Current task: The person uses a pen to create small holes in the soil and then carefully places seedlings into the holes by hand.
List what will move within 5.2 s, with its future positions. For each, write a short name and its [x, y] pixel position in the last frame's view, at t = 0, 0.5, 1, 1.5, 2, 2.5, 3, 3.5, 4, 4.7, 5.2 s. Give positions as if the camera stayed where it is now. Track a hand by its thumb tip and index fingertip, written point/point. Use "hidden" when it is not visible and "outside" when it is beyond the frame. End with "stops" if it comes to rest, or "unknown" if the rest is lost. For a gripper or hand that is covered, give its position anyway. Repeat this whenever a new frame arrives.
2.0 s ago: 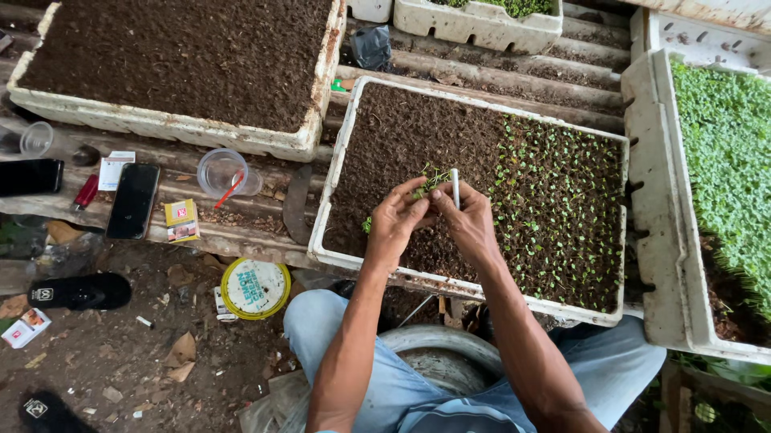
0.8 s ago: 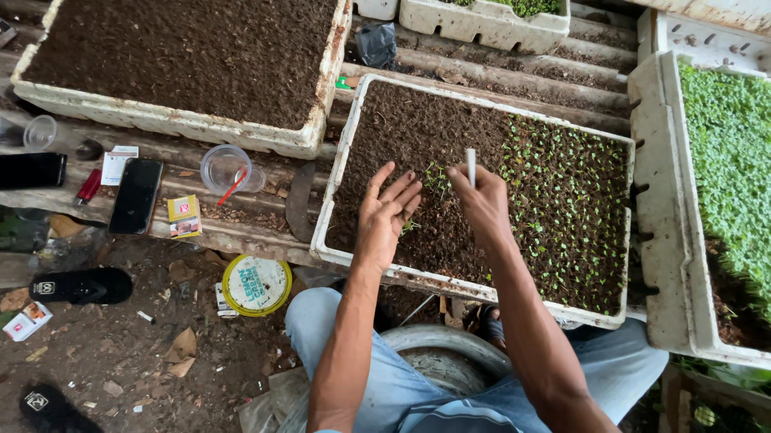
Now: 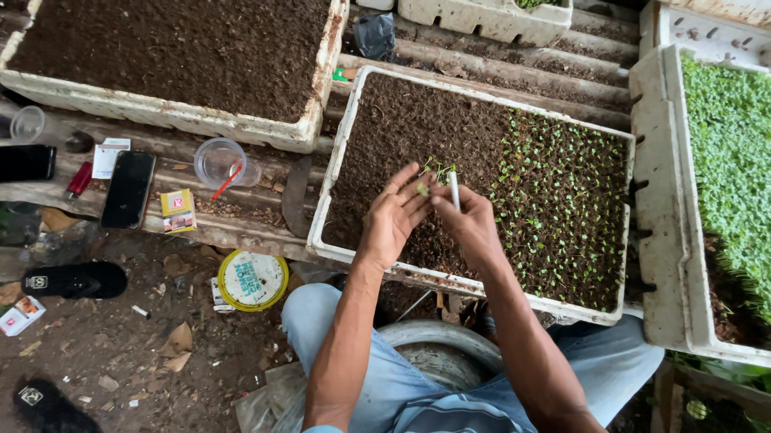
white pen: [454, 191] [468, 192] [461, 188] [460, 184] [469, 187] [462, 187] [471, 187] [478, 190] [488, 175] [455, 181] [462, 173]
small bunch of green seedlings: [423, 190] [429, 184] [435, 185] [435, 189] [426, 194] [434, 192] [423, 206] [409, 222] stops
left hand: [406, 196]/[416, 165] [429, 198]/[431, 186] [431, 200]/[431, 191] [431, 200]/[436, 195] [431, 200]/[430, 192] [431, 195]/[428, 189] [421, 190]/[417, 186] [412, 186]/[408, 182] [393, 183]/[390, 176] [423, 192]/[419, 183] [417, 191]/[405, 175]
right hand: [434, 203]/[433, 199] [447, 196]/[445, 194] [442, 195]/[440, 196] [442, 194]/[436, 184] [446, 194]/[447, 191] [433, 196]/[441, 167] [444, 188]/[453, 167] [452, 184]/[463, 165] [463, 171]/[470, 156] [430, 184]/[430, 184] [438, 181]/[441, 184]

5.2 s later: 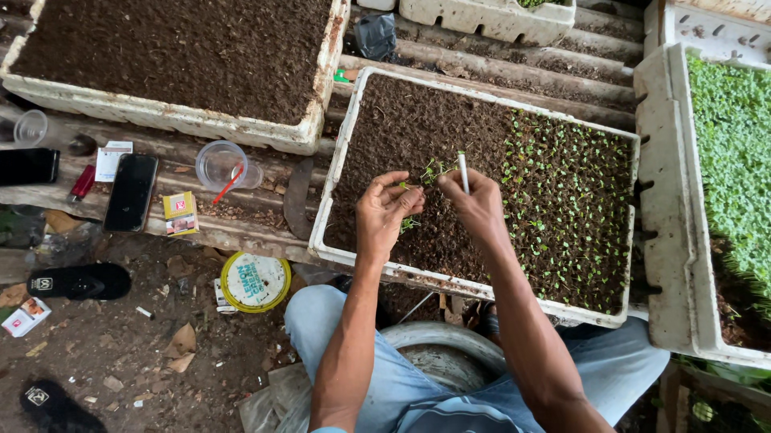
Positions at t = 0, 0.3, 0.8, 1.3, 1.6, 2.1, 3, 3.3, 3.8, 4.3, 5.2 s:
white pen: [464, 174] [455, 185] [455, 189] [479, 169] [480, 173] [431, 213] [466, 198] [473, 174] [428, 229] [463, 204] [479, 203]
small bunch of green seedlings: [408, 224] [408, 224] [408, 224] [408, 224] [408, 224] [408, 224] [408, 224] [408, 224] [424, 213] [439, 201] [434, 190]
left hand: [418, 193]/[406, 177] [432, 205]/[415, 170] [432, 212]/[432, 196] [436, 235]/[442, 230] [415, 255]/[430, 234] [392, 211]/[398, 195] [434, 212]/[432, 204] [408, 201]/[412, 196] [407, 229]/[417, 216] [445, 230]/[430, 181] [430, 204]/[424, 178]
right hand: [440, 182]/[442, 186] [438, 194]/[430, 188] [427, 201]/[427, 199] [455, 174]/[456, 176] [467, 176]/[466, 168] [422, 227]/[421, 218] [443, 197]/[443, 194] [451, 180]/[449, 174] [424, 246]/[417, 224] [442, 208]/[439, 202] [471, 212]/[464, 205]

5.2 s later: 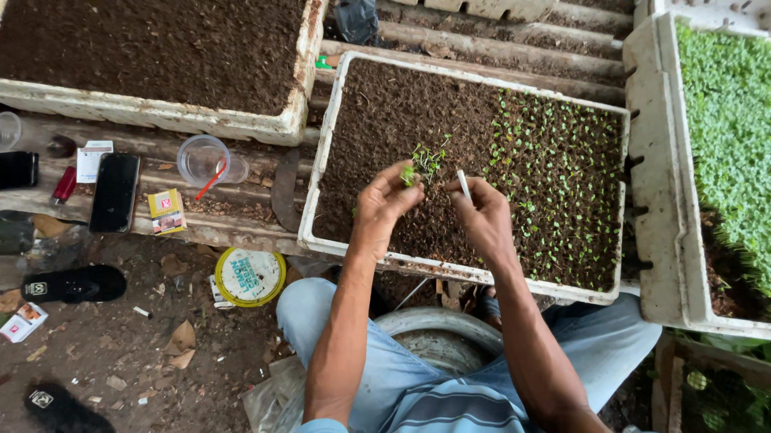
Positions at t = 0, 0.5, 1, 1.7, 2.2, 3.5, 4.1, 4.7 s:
white pen: [465, 188] [421, 198] [457, 174] [436, 175] [451, 165] [461, 171] [463, 169] [453, 171]
small bunch of green seedlings: [408, 177] [368, 162] [378, 170] [388, 173] [391, 172] [372, 173] [366, 177] [377, 194]
left hand: [414, 190]/[408, 164] [381, 175]/[384, 159] [397, 179]/[396, 171] [403, 181]/[398, 163] [394, 177]/[393, 158] [407, 184]/[390, 157] [398, 185]/[389, 153] [417, 188]/[419, 180]
right hand: [457, 197]/[450, 190] [417, 207]/[414, 201] [437, 168]/[437, 162] [410, 181]/[411, 177] [431, 164]/[427, 166] [440, 167]/[442, 159] [442, 166]/[443, 155] [435, 169]/[432, 162]

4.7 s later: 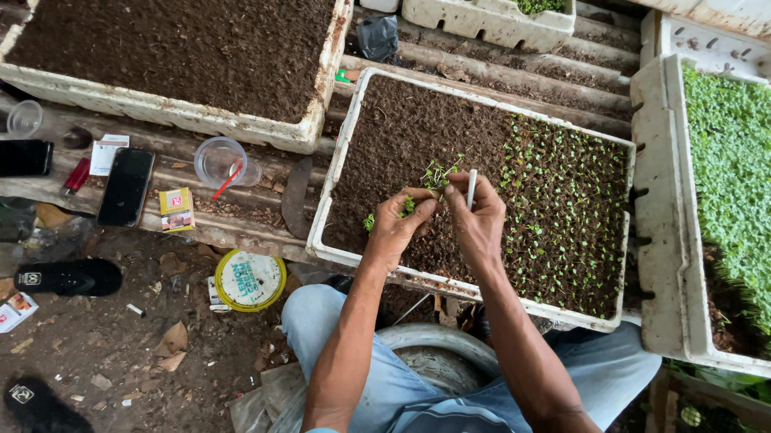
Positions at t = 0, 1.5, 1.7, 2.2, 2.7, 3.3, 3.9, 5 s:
white pen: [471, 190] [460, 186] [472, 177] [432, 206] [441, 194] [454, 191] [473, 194] [460, 189]
small bunch of green seedlings: [407, 206] [400, 200] [391, 197] [402, 194] [420, 185] [427, 182] [403, 179] [421, 184]
left hand: [435, 204]/[436, 196] [426, 197]/[426, 192] [413, 189]/[416, 181] [370, 172]/[412, 162] [381, 174]/[415, 160] [426, 198]/[413, 164] [413, 191]/[406, 166] [432, 200]/[432, 184]
right hand: [453, 186]/[451, 180] [438, 188]/[434, 187] [451, 177]/[447, 178] [415, 218]/[418, 206] [426, 199]/[427, 195] [436, 196]/[435, 193] [458, 180]/[452, 178] [434, 190]/[433, 190]

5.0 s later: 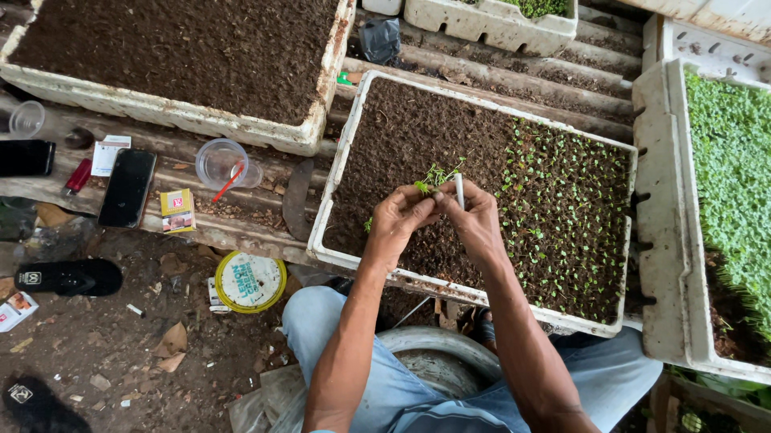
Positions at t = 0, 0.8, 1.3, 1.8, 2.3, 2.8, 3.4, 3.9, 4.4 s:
white pen: [460, 192] [455, 204] [452, 197] [463, 206] [467, 183] [460, 197] [478, 194] [460, 188] [453, 186]
small bunch of green seedlings: [422, 188] [401, 190] [404, 191] [392, 189] [396, 194] [410, 201] [406, 197] [405, 191] [402, 201]
left hand: [433, 203]/[432, 187] [417, 190]/[420, 185] [421, 191]/[422, 185] [405, 186]/[406, 181] [413, 189]/[411, 175] [436, 205]/[426, 177] [426, 201]/[428, 191] [407, 205]/[407, 169] [421, 212]/[417, 171]
right hand: [435, 194]/[434, 193] [441, 194]/[439, 192] [419, 198]/[422, 190] [449, 190]/[446, 187] [458, 183]/[456, 178] [437, 205]/[434, 198] [466, 178]/[460, 175] [448, 189]/[442, 183] [436, 193]/[434, 185]

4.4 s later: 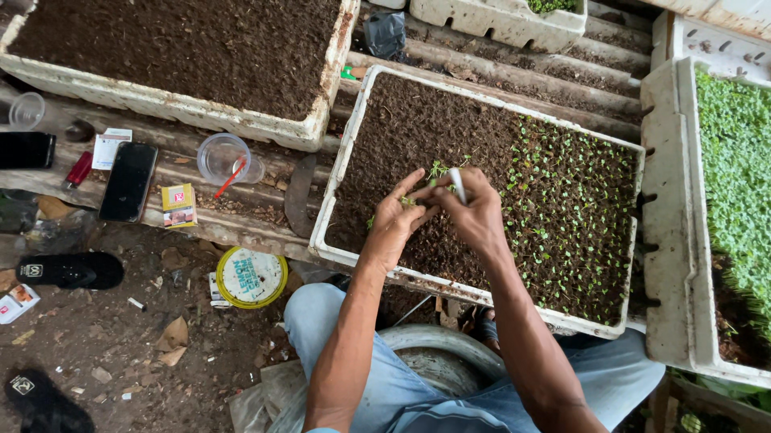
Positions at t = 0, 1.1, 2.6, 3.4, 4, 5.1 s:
white pen: [458, 186] [465, 193] [467, 205] [467, 204] [480, 190] [453, 187]
small bunch of green seedlings: [406, 201] [434, 187] [414, 190] [412, 187] [398, 184] [429, 179]
left hand: [425, 212]/[422, 171] [438, 209]/[437, 189] [433, 199]/[433, 191] [432, 197]/[430, 191] [418, 193]/[417, 184] [422, 200]/[427, 181]
right hand: [441, 193]/[438, 185] [436, 197]/[435, 196] [442, 194]/[442, 187] [446, 197]/[443, 183] [464, 175]/[460, 172] [429, 189]/[428, 193]

